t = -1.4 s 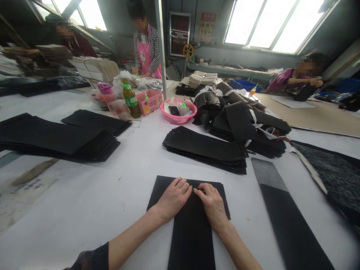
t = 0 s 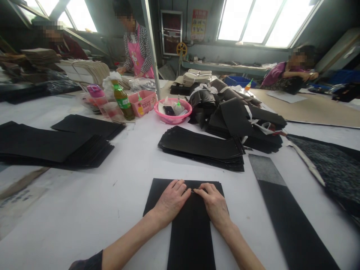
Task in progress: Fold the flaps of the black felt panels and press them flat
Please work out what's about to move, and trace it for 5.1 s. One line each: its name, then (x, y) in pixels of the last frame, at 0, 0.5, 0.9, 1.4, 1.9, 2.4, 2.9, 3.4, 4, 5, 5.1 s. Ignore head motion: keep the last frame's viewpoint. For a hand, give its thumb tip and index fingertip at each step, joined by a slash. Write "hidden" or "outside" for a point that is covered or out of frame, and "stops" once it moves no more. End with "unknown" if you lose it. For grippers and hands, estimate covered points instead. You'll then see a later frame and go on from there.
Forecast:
left hand: (184, 195)/(191, 190) (184, 195)/(193, 189) (185, 194)/(193, 190) (186, 194)/(194, 189) (186, 195)/(196, 192) (187, 195)/(196, 192) (186, 196)/(196, 192) (186, 194)/(196, 192) (187, 195)/(200, 191) stops
right hand: (202, 194)/(195, 191) (202, 191)/(195, 188) (202, 192)/(198, 192) (204, 192)/(199, 193) (203, 194)/(199, 194) (211, 192)/(206, 190) (209, 195)/(202, 192) (209, 195)/(202, 192) (212, 191)/(205, 189) (209, 195)/(203, 191) (209, 195)/(203, 192)

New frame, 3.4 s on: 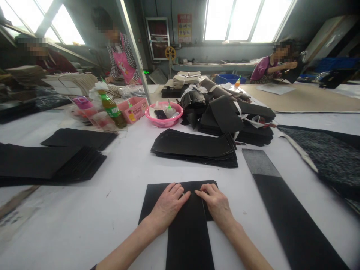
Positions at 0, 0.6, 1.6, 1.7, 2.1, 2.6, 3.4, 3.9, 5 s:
long black felt panel: (188, 232) (189, 234) (189, 232) (189, 233) (188, 238) (188, 240) (188, 239) (187, 237) (187, 231)
left hand: (181, 196)/(191, 193) (181, 197)/(195, 192) (182, 198)/(194, 191) (182, 198)/(194, 192) (181, 199)/(194, 192) (173, 194)/(182, 187) (169, 195)/(171, 197) (170, 196)/(172, 198) (169, 198)/(173, 196)
right hand: (203, 194)/(196, 192) (206, 190)/(199, 189) (204, 195)/(197, 191) (204, 194)/(197, 192) (211, 187)/(207, 179) (189, 195)/(184, 190) (190, 197)/(180, 192) (188, 198)/(178, 192) (188, 198)/(177, 191)

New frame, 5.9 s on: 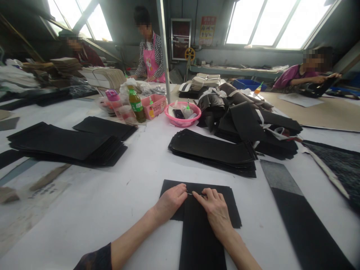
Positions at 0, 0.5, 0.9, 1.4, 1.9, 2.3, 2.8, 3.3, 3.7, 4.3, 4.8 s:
long black felt panel: (202, 232) (202, 233) (202, 234) (202, 235) (202, 235) (201, 235) (202, 237) (200, 239) stops
right hand: (203, 201)/(194, 192) (203, 200)/(194, 192) (205, 199)/(195, 190) (205, 200)/(197, 194) (206, 199)/(199, 194) (205, 198)/(199, 196) (208, 197)/(203, 195) (207, 198)/(203, 196) (210, 197)/(207, 195) (194, 197)/(192, 198) (190, 191)/(190, 196)

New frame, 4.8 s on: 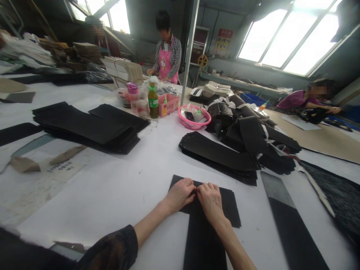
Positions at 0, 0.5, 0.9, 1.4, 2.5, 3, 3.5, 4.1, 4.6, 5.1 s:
right hand: (200, 188)/(199, 193) (200, 189)/(200, 194) (209, 197)/(210, 203) (207, 192)/(207, 195) (207, 192)/(206, 196) (208, 195)/(207, 200) (210, 195)/(209, 198) (208, 192)/(207, 195) (208, 191)/(207, 195) (214, 200)/(213, 204)

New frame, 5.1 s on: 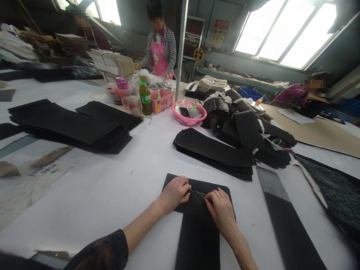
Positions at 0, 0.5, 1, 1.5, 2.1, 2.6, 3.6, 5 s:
long black felt panel: (199, 231) (200, 231) (202, 238) (202, 243) (203, 248) stops
left hand: (189, 191)/(191, 190) (188, 191)/(190, 191) (191, 190)/(194, 188) (188, 188)/(184, 190) (185, 180)/(184, 183) (204, 222)/(200, 220) (190, 209)/(189, 225) (187, 212)/(183, 222)
right hand: (208, 197)/(207, 202) (233, 207)/(234, 210) (228, 216)/(224, 218) (224, 225)/(219, 229) (204, 225)/(199, 222) (204, 229)/(196, 224) (203, 231)/(197, 221) (198, 235)/(193, 215)

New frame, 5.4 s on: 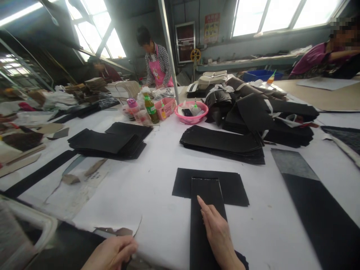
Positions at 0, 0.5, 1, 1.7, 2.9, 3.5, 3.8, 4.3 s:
left hand: (137, 244)/(133, 254) (147, 245)/(145, 246) (169, 223)/(171, 227) (183, 211)/(184, 215) (189, 197)/(186, 209) (190, 201)/(186, 212) stops
right hand: (206, 215)/(201, 198) (206, 216)/(199, 200) (206, 218)/(197, 202) (205, 217)/(195, 203) (203, 217)/(191, 206) (202, 218)/(190, 207) (203, 219)/(190, 207) (202, 222)/(189, 210)

